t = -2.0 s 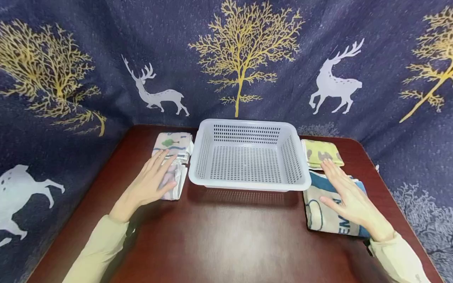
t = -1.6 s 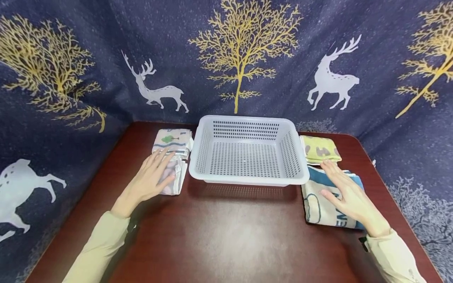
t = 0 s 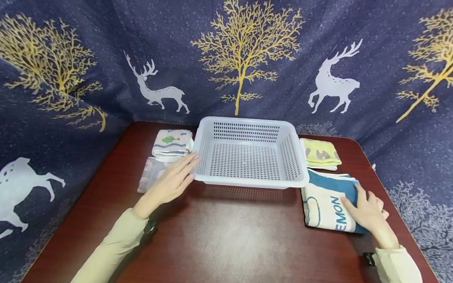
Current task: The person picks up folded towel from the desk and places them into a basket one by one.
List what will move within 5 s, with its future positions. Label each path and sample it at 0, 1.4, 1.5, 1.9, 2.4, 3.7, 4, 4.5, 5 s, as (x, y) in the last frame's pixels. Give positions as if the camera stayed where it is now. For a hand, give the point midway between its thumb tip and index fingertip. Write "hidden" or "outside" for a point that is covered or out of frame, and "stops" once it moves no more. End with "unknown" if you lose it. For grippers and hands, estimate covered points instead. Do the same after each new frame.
teal and cream folded towel with LEMON lettering: (334, 203) (335, 204) (334, 205) (331, 207) (327, 209) (323, 212) (322, 213) (322, 214) (323, 217)
left hand: (195, 168) (204, 176) stops
right hand: (351, 190) (347, 200) (347, 200) (346, 201) (345, 203) (340, 205) (341, 205) (339, 206) (340, 209)

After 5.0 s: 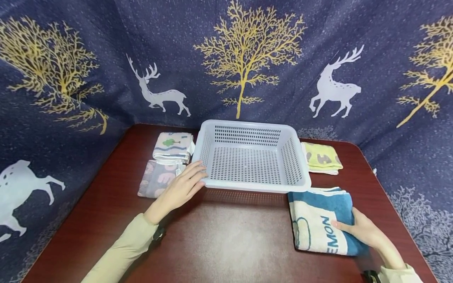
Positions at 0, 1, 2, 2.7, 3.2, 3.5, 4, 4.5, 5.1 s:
teal and cream folded towel with LEMON lettering: (325, 222) (317, 235) (293, 238) (279, 237) (274, 236) (271, 234) stops
left hand: (205, 180) (205, 179) (205, 179) (205, 179) (204, 180) (205, 180) (196, 181) (204, 222) (220, 235)
right hand: (342, 213) (334, 224) (311, 230) (294, 232) (289, 230) (286, 228) (289, 223) (295, 226) (291, 231)

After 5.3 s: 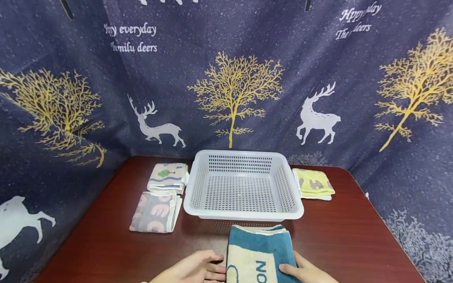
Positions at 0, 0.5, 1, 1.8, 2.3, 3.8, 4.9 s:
teal and cream folded towel with LEMON lettering: (262, 259) (257, 261) (255, 260) (252, 261) (250, 261) (250, 261) (253, 255)
right hand: (280, 256) (277, 259) (273, 252) stops

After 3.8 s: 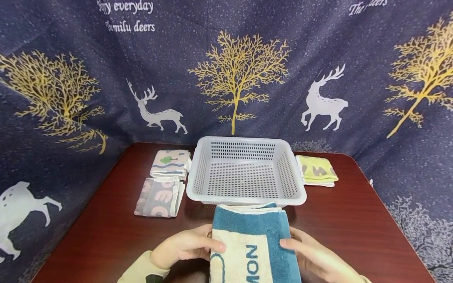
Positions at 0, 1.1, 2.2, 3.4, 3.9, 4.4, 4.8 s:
teal and cream folded towel with LEMON lettering: (253, 248) (256, 243) (256, 230) (255, 217) (255, 214) (251, 209) (250, 206)
left hand: (230, 246) (229, 232) (231, 210) (233, 206) (232, 201) (228, 197) (227, 194)

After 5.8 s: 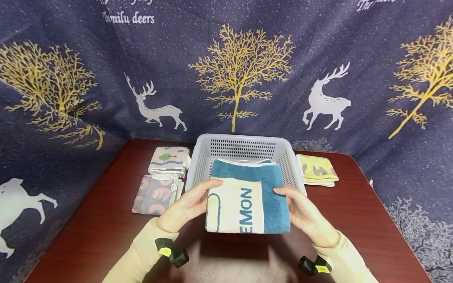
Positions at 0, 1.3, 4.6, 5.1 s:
teal and cream folded towel with LEMON lettering: (248, 197) (247, 185) (246, 175) (246, 174)
left hand: (225, 184) (212, 186) unknown
right hand: (273, 188) (271, 177) (276, 169) (269, 170)

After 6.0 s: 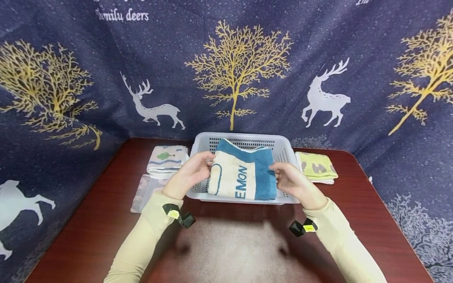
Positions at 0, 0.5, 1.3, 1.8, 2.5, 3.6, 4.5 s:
left hand: (215, 156) (217, 154) (219, 153) (220, 152) (222, 152) (226, 152) (229, 153)
right hand: (273, 168) (272, 166) (268, 163) (267, 162) (264, 160) (263, 159) (259, 160)

